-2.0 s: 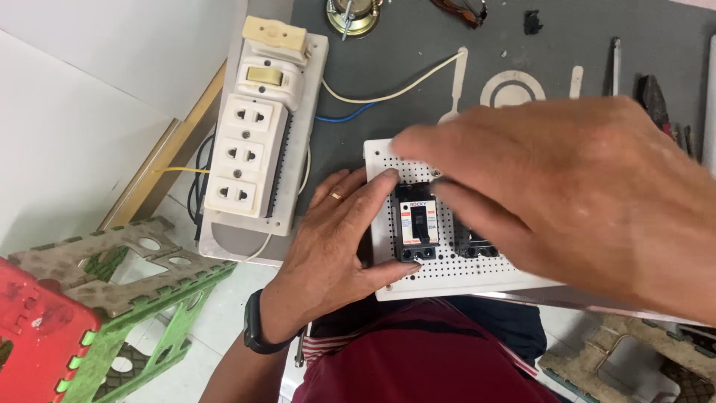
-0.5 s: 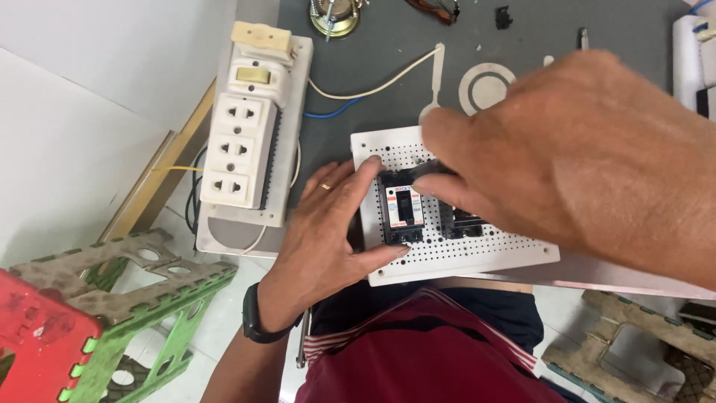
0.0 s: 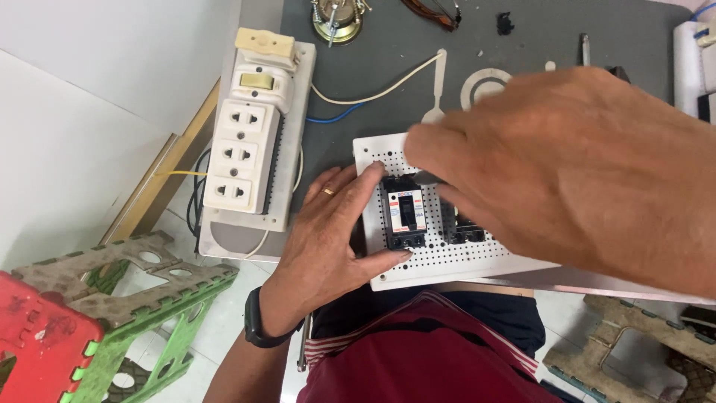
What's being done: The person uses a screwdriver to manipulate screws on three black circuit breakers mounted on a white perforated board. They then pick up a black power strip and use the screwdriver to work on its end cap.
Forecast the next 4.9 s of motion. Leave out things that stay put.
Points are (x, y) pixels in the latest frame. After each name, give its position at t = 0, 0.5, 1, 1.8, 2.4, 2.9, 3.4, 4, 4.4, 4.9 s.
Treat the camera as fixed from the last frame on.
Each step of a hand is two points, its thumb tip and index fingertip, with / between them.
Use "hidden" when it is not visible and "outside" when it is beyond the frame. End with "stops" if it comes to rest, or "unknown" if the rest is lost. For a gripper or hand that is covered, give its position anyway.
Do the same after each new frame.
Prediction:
black precision screwdriver with blue cap: (427, 178) hidden hidden hidden hidden hidden (392, 179) hidden hidden hidden
right hand: (451, 174)/(493, 187) (395, 177)/(497, 171) (467, 173)/(357, 168) (397, 153)/(453, 159) (453, 162)/(422, 175) (422, 155)/(379, 149) (413, 173)/(370, 169) (438, 199)/(354, 168) (479, 190)/(422, 196) (392, 142)/(455, 162)

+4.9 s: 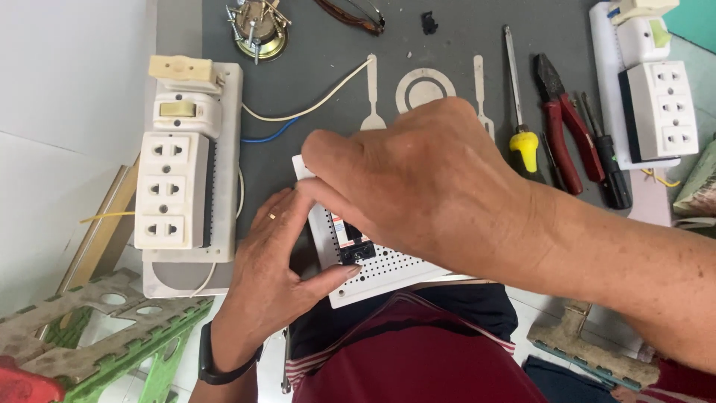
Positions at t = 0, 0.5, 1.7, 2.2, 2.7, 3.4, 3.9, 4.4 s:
black precision screwdriver with blue cap: hidden hidden (366, 181) (479, 163) (587, 146) (575, 155) (547, 153) (539, 124)
right hand: (301, 166)/(361, 181) (313, 183)/(349, 159) (363, 203)/(401, 150) (354, 194)/(389, 184) (594, 126)/(626, 157) (542, 162)/(558, 160) (520, 167)/(492, 131) (521, 147)/(497, 106)

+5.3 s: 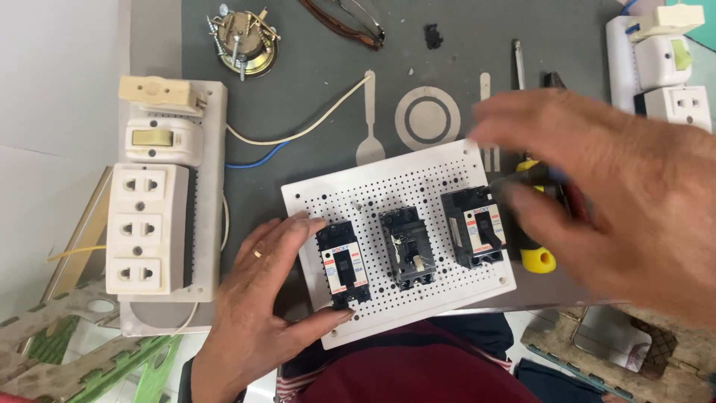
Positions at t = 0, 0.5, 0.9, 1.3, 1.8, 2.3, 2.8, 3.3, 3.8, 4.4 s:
black precision screwdriver with blue cap: (530, 177) (556, 174) (530, 186) (521, 187) (532, 187) (549, 167) (560, 182) (588, 185) (567, 185) (578, 184)
right hand: (509, 193)/(476, 130) (516, 186)/(504, 154) (511, 212)/(494, 153) (468, 217)/(487, 151) (531, 188)/(496, 168) (513, 180)/(515, 140) (555, 176)/(522, 128) (571, 180)/(582, 95) (555, 197)/(538, 111) (547, 181)/(533, 130)

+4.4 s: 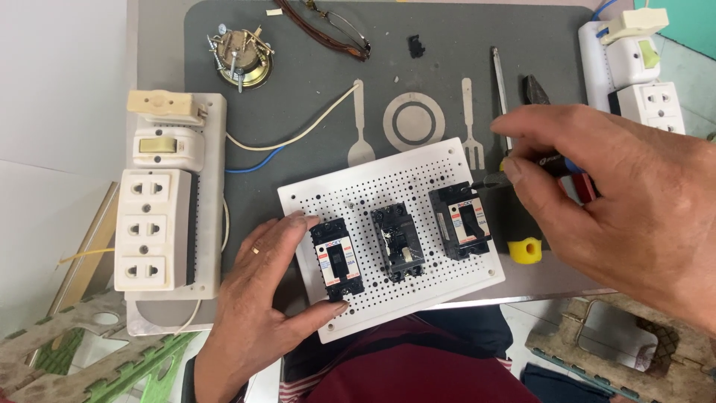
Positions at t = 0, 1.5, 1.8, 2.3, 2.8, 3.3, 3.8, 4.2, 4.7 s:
black precision screwdriver with blue cap: (541, 167) (389, 167) (371, 169) (371, 172) (391, 179) (376, 186) (328, 209) (324, 210) (369, 191)
small silver screw: (351, 206) (351, 206) (351, 206) (351, 206) (351, 206) (349, 200) (346, 201) (346, 203) (366, 192)
left hand: (344, 309)/(316, 224) (328, 309)/(285, 225) (328, 310)/(281, 223) (330, 308)/(290, 220) (334, 305)/(298, 220) stops
right hand: (515, 166)/(500, 120) (390, 113)/(377, 84) (369, 125)/(361, 99) (372, 137)/(362, 108) (394, 151)/(394, 106) (382, 158)/(372, 129) (364, 195)/(315, 195) (348, 201)/(296, 191) (348, 202)/(305, 174)

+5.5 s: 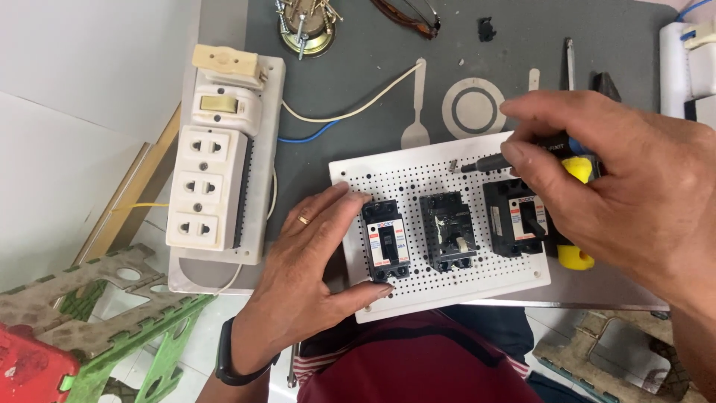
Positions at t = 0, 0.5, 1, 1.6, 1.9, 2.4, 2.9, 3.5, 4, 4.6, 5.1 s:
black precision screwdriver with blue cap: (520, 157) (535, 157) (652, 172) (636, 167) (633, 182) (649, 199) (645, 199) (617, 194) (594, 190) (581, 194) (591, 190)
small silver screw: (454, 167) (462, 170) (527, 184) (531, 187) (532, 187) (527, 189) (528, 190) hidden hidden hidden hidden
right hand: (517, 143)/(514, 103) (535, 147)/(531, 104) (645, 162)/(663, 96) (629, 151)/(641, 102) (645, 190)/(631, 124) (653, 213)/(671, 154) (654, 210)/(663, 157) (578, 199)/(590, 149) (580, 224)/(581, 142) (599, 221)/(571, 166) (610, 200)/(595, 165)

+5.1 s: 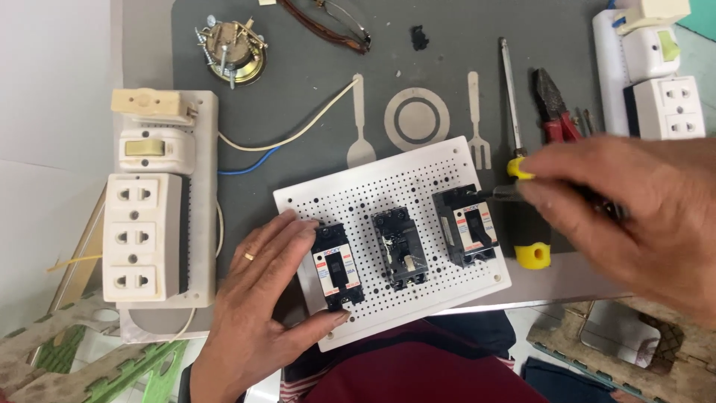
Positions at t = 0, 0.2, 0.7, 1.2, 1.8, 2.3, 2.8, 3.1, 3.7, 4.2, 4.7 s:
black precision screwdriver with blue cap: (520, 194) (520, 192) (519, 187) (508, 193) (515, 190) (552, 176) (527, 178) (549, 175) (518, 192) (547, 182) (537, 191)
right hand: (538, 202)/(520, 168) (570, 227)/(482, 176) (537, 199)/(506, 151) (521, 215)/(467, 165) (538, 215)/(486, 145) (507, 183)/(513, 146) (495, 194)/(492, 117) (504, 186)/(522, 141) (511, 210)/(491, 159) (505, 200)/(530, 176) (528, 210)/(546, 171)

